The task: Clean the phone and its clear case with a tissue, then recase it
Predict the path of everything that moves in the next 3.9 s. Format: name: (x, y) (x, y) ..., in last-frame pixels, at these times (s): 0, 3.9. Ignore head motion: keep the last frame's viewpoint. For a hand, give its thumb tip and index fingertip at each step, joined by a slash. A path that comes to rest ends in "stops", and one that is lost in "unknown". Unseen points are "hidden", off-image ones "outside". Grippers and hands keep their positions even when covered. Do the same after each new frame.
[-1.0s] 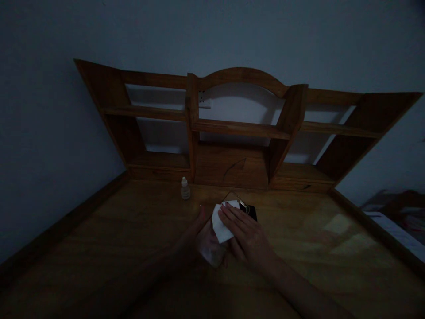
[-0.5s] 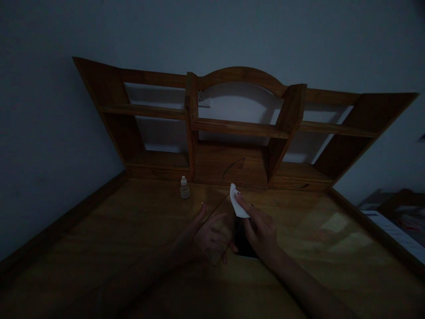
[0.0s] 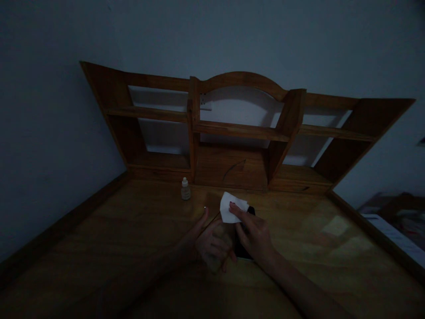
white tissue: (232, 208) (206, 249)
right hand: (240, 223)/(231, 209) (222, 261)/(204, 253)

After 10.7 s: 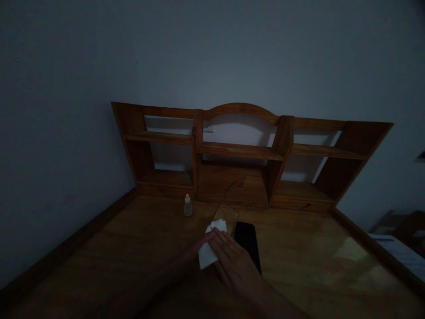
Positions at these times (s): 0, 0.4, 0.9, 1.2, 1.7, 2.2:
left hand: (241, 240)/(224, 222) (226, 236)/(216, 226) (216, 233)/(209, 218) (228, 238)/(218, 227) (238, 238)/(223, 226) (229, 242)/(220, 223)

